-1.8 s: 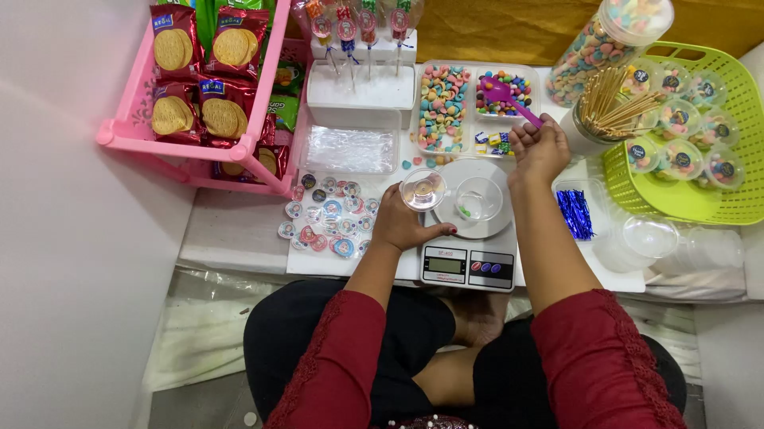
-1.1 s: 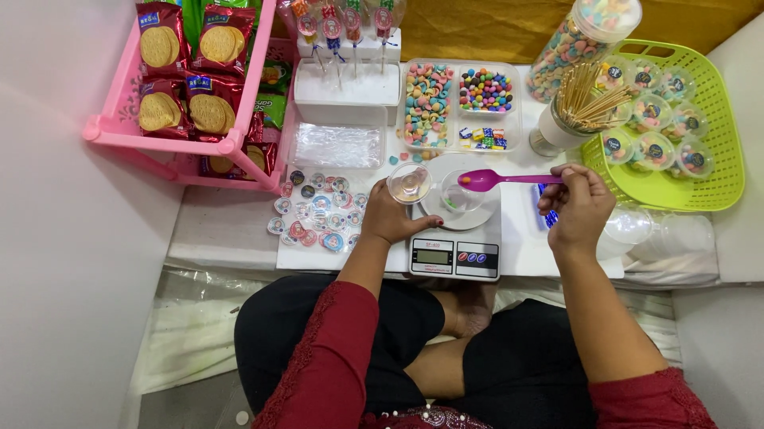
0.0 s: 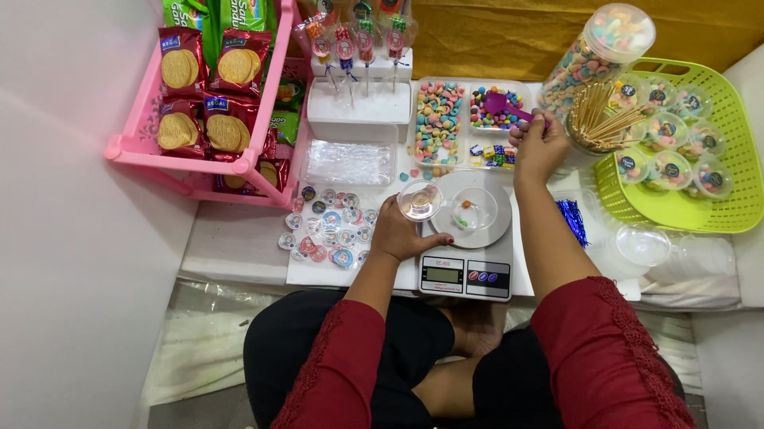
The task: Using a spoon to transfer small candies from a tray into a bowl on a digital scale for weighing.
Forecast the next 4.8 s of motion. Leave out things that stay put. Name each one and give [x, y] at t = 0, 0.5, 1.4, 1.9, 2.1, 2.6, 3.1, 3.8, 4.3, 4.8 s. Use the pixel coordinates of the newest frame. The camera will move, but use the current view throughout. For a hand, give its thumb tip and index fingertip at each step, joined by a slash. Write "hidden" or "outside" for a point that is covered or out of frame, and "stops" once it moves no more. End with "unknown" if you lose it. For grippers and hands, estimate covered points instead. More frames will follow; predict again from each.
purple plastic spoon: [511, 110] [506, 117] [517, 120] [519, 188] [523, 195] [519, 123] [510, 118] [519, 131] [516, 200] [528, 135]
right hand: [540, 117]/[535, 111] [538, 127]/[532, 123] [562, 142]/[555, 136] [588, 182]/[576, 181] [579, 192]/[567, 191] [544, 126]/[536, 123] [545, 131]/[540, 126] [568, 151]/[559, 144] [576, 183]/[565, 185] [570, 146]/[561, 138]

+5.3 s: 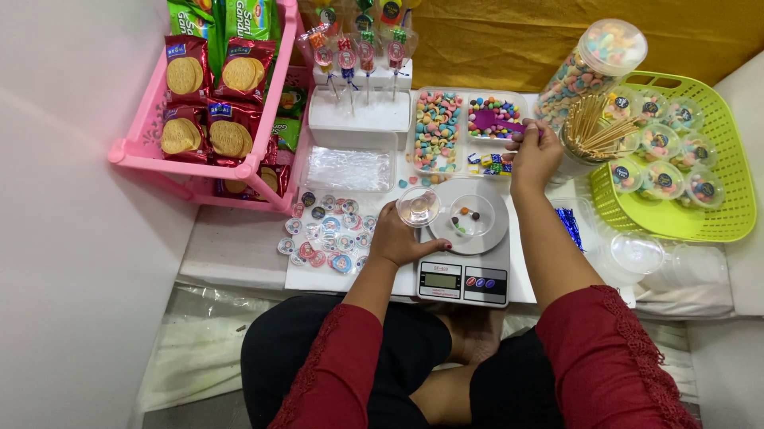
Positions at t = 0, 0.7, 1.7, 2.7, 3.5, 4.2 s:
purple plastic spoon: [499, 123] [494, 120] [497, 124] [519, 196] [526, 157] [511, 121]
right hand: [532, 125]/[525, 121] [521, 130]/[515, 126] [531, 131]/[522, 127] [583, 192]/[571, 191] [579, 166]/[564, 160] [528, 120]/[518, 119]

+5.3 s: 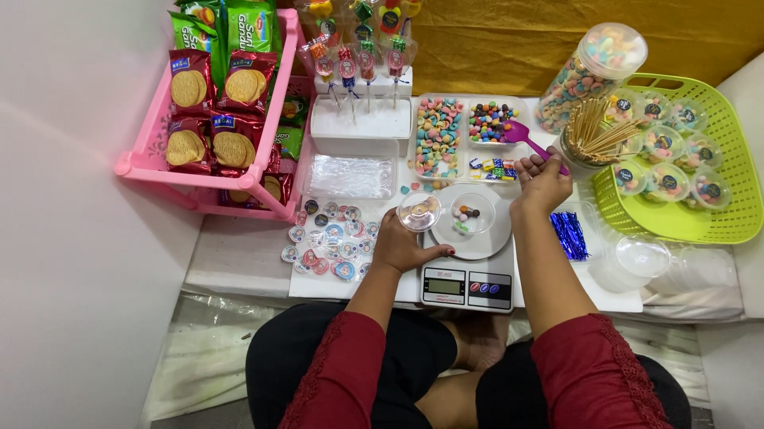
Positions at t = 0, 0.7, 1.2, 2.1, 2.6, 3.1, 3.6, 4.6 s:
purple plastic spoon: [529, 142] [530, 160] [512, 205] [521, 136] [521, 141] [533, 161] [523, 206] [515, 136]
right hand: [555, 157]/[549, 149] [579, 168]/[564, 164] [547, 189]/[533, 198] [545, 140]/[537, 137] [550, 155]/[543, 148] [580, 172]/[568, 168] [565, 192]/[548, 200] [543, 139]/[536, 136]

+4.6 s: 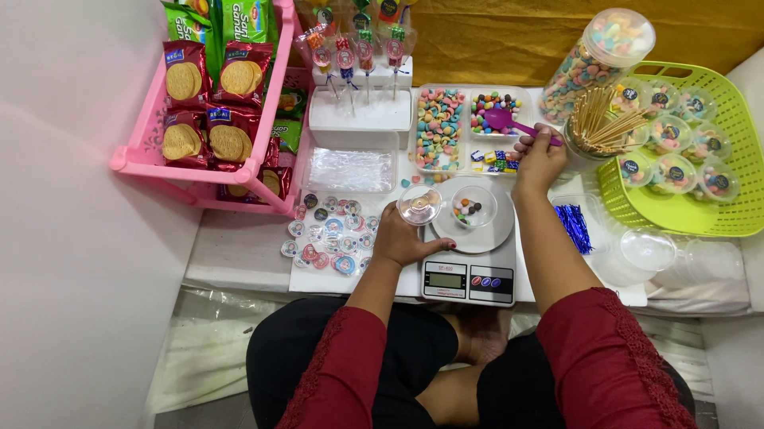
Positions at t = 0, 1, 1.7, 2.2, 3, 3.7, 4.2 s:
purple plastic spoon: [518, 126] [528, 130] [534, 147] [524, 195] [530, 200] [539, 154] [510, 128]
right hand: [546, 129]/[539, 126] [562, 143]/[553, 137] [581, 156]/[569, 153] [576, 184]/[565, 187] [585, 186]/[573, 190] [580, 166]/[571, 162] [535, 127]/[529, 126]

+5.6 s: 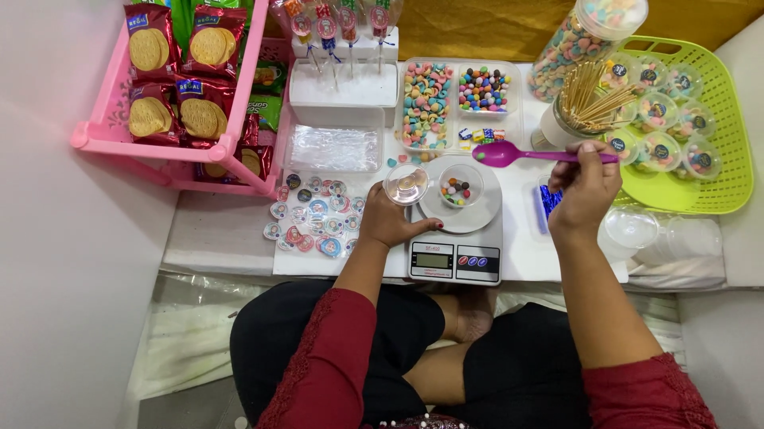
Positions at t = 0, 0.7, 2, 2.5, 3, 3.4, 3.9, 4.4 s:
purple plastic spoon: [529, 155] [513, 130] [512, 108] [511, 112] [506, 110] [516, 112] [525, 172] [523, 118]
right hand: [589, 144]/[574, 149] [551, 148]/[542, 143] [539, 120]/[534, 115] [541, 125]/[534, 119] [537, 125]/[529, 117] [562, 122]/[551, 117] [564, 159]/[550, 165] [553, 121]/[541, 120]

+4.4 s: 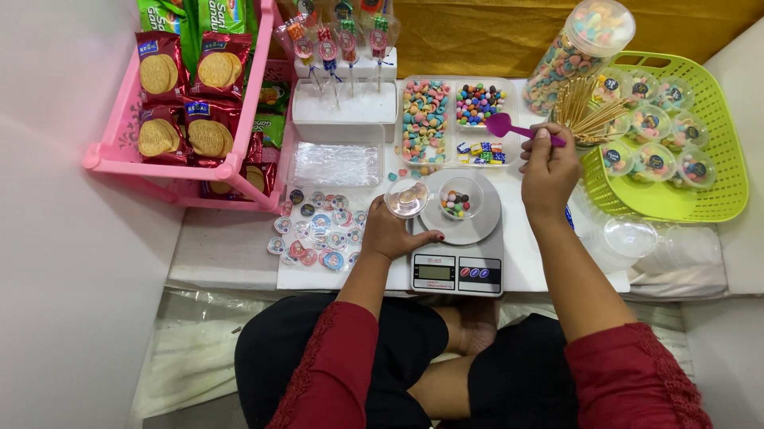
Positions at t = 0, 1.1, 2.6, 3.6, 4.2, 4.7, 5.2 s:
purple plastic spoon: [518, 130] [505, 126] [513, 128] [510, 125] [525, 187] [527, 139] [495, 116]
right hand: [548, 133]/[536, 131] [534, 136]/[529, 131] [538, 130]/[528, 129] [548, 134]/[539, 130] [566, 165]/[553, 172] [562, 139]/[550, 140] [523, 110]/[513, 111]

